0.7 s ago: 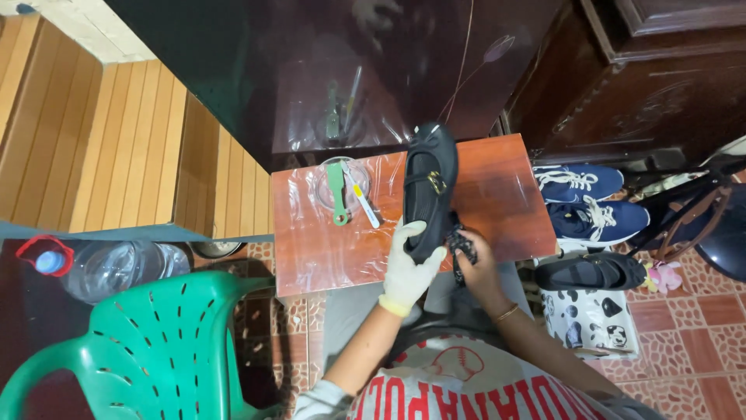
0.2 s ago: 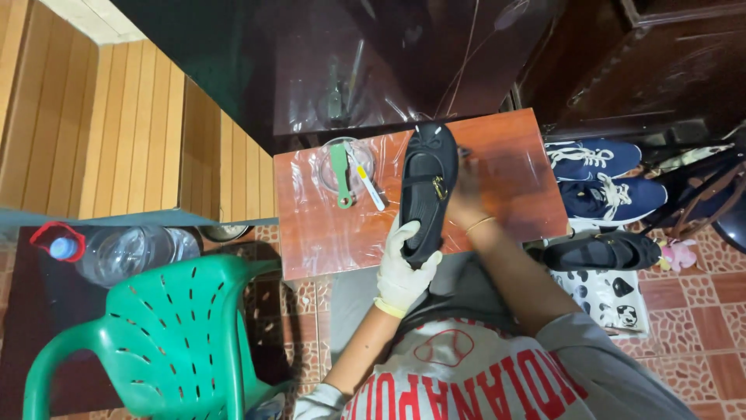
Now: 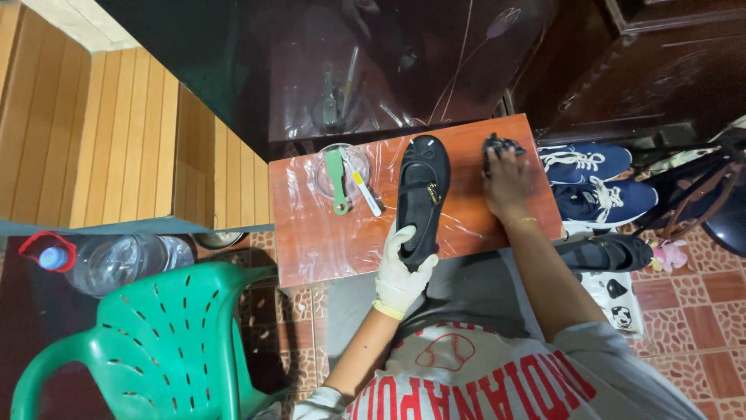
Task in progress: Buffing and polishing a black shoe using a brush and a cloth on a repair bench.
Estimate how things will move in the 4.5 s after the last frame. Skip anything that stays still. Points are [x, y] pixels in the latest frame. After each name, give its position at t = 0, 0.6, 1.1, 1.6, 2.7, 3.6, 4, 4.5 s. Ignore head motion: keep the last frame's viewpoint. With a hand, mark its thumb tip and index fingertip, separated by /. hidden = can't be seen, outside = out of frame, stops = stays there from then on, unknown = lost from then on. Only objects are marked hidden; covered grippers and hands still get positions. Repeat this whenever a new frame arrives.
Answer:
black flat shoe with strap: [422, 201] [426, 197] [420, 199] [444, 205] [440, 199] [437, 192] [440, 205] [440, 204]
dark patterned cloth: [499, 152] [460, 193] [503, 131] [459, 136] [353, 244] [520, 180] [519, 170] [442, 154]
left hand: [433, 256]/[410, 231] [440, 252]/[421, 232] [438, 253]/[416, 233] [453, 270]/[431, 245] [455, 266]/[432, 238] [449, 251]/[432, 226] [444, 256]/[432, 232] [442, 259]/[430, 239]
right hand: [481, 173]/[489, 147] [443, 222]/[443, 199] [485, 151]/[489, 130] [471, 142]/[456, 130] [363, 281]/[346, 265] [499, 205]/[502, 181] [529, 173]/[532, 153] [433, 158]/[434, 152]

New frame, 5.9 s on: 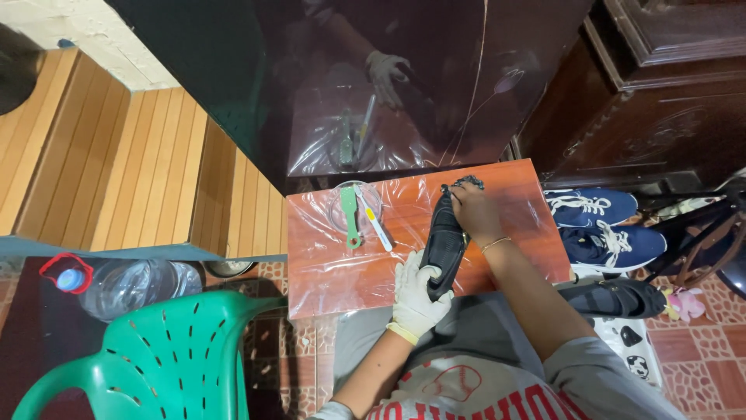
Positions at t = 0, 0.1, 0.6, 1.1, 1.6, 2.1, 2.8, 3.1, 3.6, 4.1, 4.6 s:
black flat shoe with strap: [445, 243] [446, 243] [447, 243] [449, 240] [448, 240] [446, 245] [451, 236] [453, 229] [451, 238] [452, 238] [454, 256]
dark patterned cloth: [466, 186] [460, 188] [465, 185] [469, 188] [484, 225] [442, 192] [429, 231] [424, 241] [442, 268] [435, 283] hidden
left hand: [450, 296]/[437, 275] [449, 296]/[436, 275] [450, 296]/[437, 274] [451, 297]/[438, 275] [452, 296]/[439, 274] [452, 295]/[438, 273] [455, 292]/[425, 252] [454, 293]/[425, 255] [453, 295]/[430, 258] [445, 292]/[428, 257] [462, 310]/[437, 260]
right hand: [451, 195]/[449, 188] [455, 186]/[453, 180] [455, 199]/[449, 190] [479, 186]/[474, 178] [482, 233]/[478, 224] [440, 207]/[433, 204] [420, 250]/[420, 246] [412, 250]/[420, 250] [434, 266]/[440, 270] [422, 291]/[433, 284] [433, 293]/[451, 292]

